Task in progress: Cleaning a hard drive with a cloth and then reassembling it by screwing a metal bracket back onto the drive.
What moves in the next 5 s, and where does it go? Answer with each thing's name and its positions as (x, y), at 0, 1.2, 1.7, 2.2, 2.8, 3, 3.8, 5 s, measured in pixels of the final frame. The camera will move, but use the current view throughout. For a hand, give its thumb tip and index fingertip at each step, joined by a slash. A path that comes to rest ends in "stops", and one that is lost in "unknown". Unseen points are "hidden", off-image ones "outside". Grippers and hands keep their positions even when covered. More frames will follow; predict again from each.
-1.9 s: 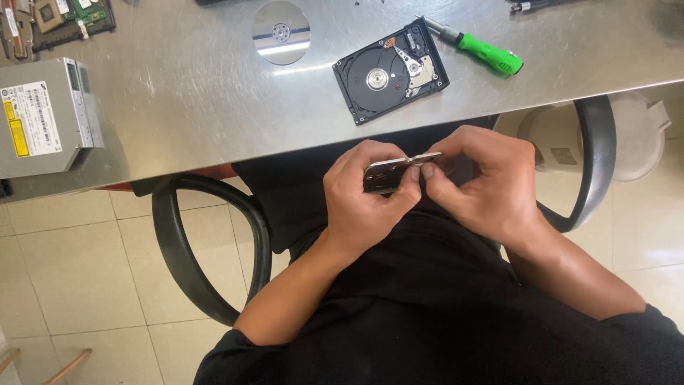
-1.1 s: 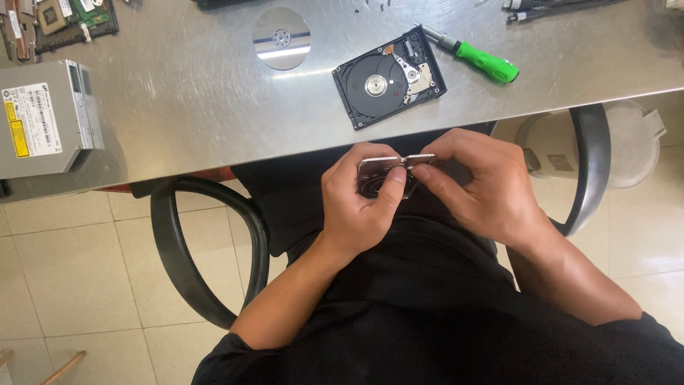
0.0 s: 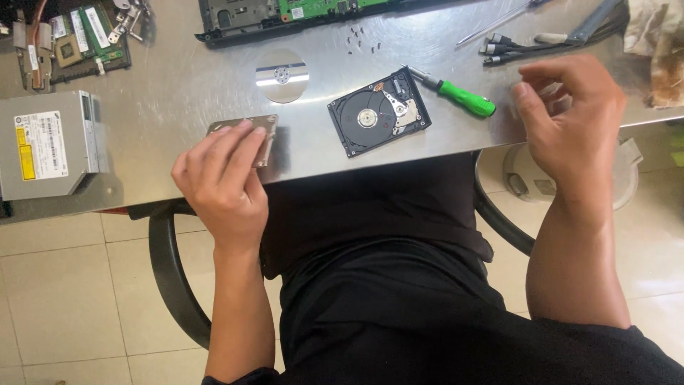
silver metal drive cover: (244, 140) (197, 148) stops
open black hard drive: (379, 112) (379, 112) (303, 158) (363, 201) (354, 232) (346, 227) (348, 213) (329, 218)
off-white cloth: (657, 48) (657, 48) (657, 48) (537, 154) (422, 255) (407, 254) (364, 182) (343, 247)
left hand: (244, 144)/(260, 132) (384, 173)/(352, 98) (310, 185)/(252, 103) (308, 192)/(367, 131) (309, 210)/(368, 174) (301, 205)/(359, 163) (308, 178)/(357, 146) (277, 232)/(348, 181)
right hand: (523, 84)/(522, 73) (642, 27)/(668, 15) unknown

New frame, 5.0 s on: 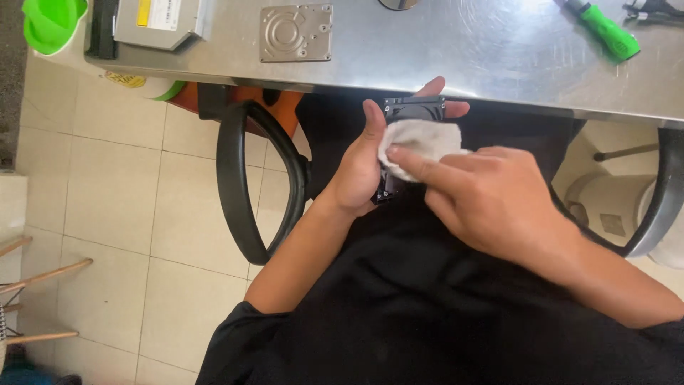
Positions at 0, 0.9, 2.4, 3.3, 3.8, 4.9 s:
open black hard drive: (411, 120) (411, 160) (413, 123) (434, 81) (449, 91) (452, 100)
off-white cloth: (421, 145) (428, 123) (426, 141) (450, 9) (473, 31) (470, 114)
left hand: (368, 99)/(445, 85) (387, 96)/(448, 71) (376, 103)/(433, 62) (396, 24)/(451, 16) (419, 33)/(475, 22) (401, 76)/(490, 42)
right hand: (433, 180)/(394, 154) (448, 166)/(408, 127) (456, 155)/(412, 144) (489, 75)/(442, 56) (498, 99)/(455, 64) (483, 151)/(432, 127)

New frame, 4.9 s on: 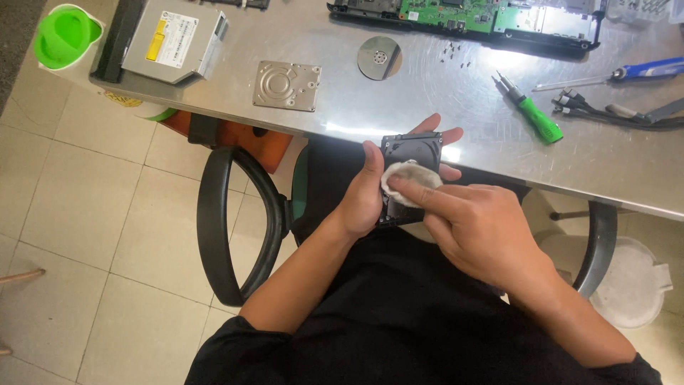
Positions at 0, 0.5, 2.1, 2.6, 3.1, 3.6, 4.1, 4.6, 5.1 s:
open black hard drive: (409, 163) (408, 168) (473, 127) (462, 120) (466, 111) stops
off-white cloth: (411, 183) (427, 186) hidden outside stops
green-handled screwdriver: (531, 111) (531, 111) (531, 111) (531, 111) (531, 111) (531, 111) (531, 111) (550, 80) (547, 86)
blue-handled screwdriver: (622, 74) (622, 74) (622, 74) (618, 74) (627, 56) (624, 68) (617, 47) stops
left hand: (366, 142)/(444, 120) (374, 131)/(435, 109) (482, 155)/(461, 53) (457, 149)/(461, 64) (461, 140)/(464, 100) (459, 138)/(460, 104) (465, 125)/(454, 91) (465, 106)/(455, 83) (464, 109)/(455, 65)
right hand: (434, 207)/(393, 182) (445, 209)/(413, 183) unknown

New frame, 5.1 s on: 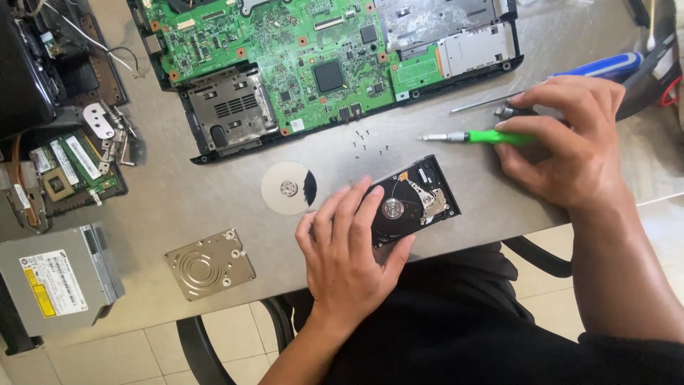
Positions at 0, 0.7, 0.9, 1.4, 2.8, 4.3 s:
open black hard drive: (410, 201) (410, 201) (410, 201) (410, 201) (410, 201) (437, 261)
green-handled screwdriver: (483, 137) (484, 141) (488, 152) (485, 167) (482, 164) (499, 184)
left hand: (410, 233)/(377, 192) (411, 245)/(369, 203) (413, 247)/(369, 203) (425, 245)/(369, 188) (404, 244)/(365, 197) (452, 312)/(392, 250)
right hand: (498, 133)/(503, 129) (483, 150)/(514, 141) (485, 157)/(521, 144) (553, 117)/(562, 119) (481, 177)/(514, 171) (479, 278)/(466, 243)

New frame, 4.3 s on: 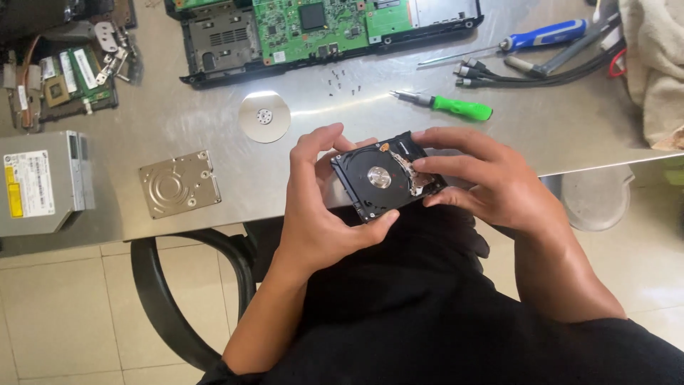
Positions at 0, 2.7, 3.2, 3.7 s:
open black hard drive: (389, 175) (379, 142) stops
green-handled screwdriver: (449, 105) hidden (402, 43) (412, 38)
left hand: (395, 212)/(338, 129) (375, 181)/(365, 147) (374, 181)/(362, 147) (376, 183)/(361, 137)

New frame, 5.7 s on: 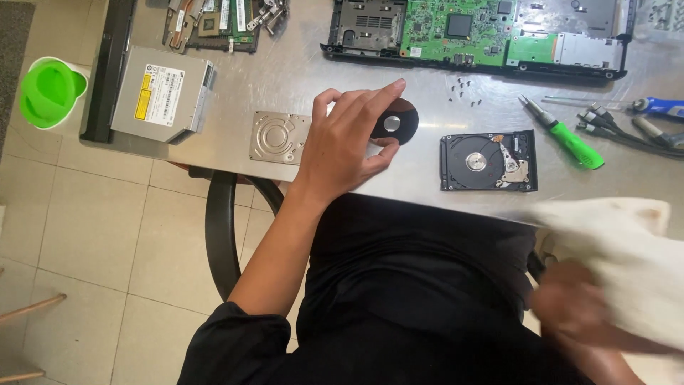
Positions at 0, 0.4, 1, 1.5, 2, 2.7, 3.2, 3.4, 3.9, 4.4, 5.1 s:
off-white cloth: (620, 262) (500, 163) (456, 188) (546, 274) (507, 273) (514, 263) (468, 271) (462, 284) (427, 298) (405, 274) (405, 269)
shiny round drive platter: (392, 123) (394, 131) (444, 146) (528, 210) (491, 231) (502, 220) (465, 231) (453, 240) (413, 258) (406, 229) (410, 209)
left hand: (391, 136)/(398, 87) (386, 133)/(403, 101) (439, 193)/(415, 109) (527, 257)/(522, 152) (495, 281)/(511, 197) (490, 268)/(507, 171) (453, 277)/(480, 191) (444, 292)/(454, 193) (399, 303)/(404, 202) (394, 269)/(371, 266) (384, 229)/(370, 209)
right hand: (536, 295)/(513, 251) (411, 140)/(412, 123) (486, 140)/(521, 144) (555, 204)/(594, 185) (529, 209)/(554, 197) (546, 201)/(569, 205) (505, 209)/(523, 210) (485, 222)/(503, 207) (440, 243)/(452, 217) (435, 225)/(456, 208) (418, 233)/(453, 208)

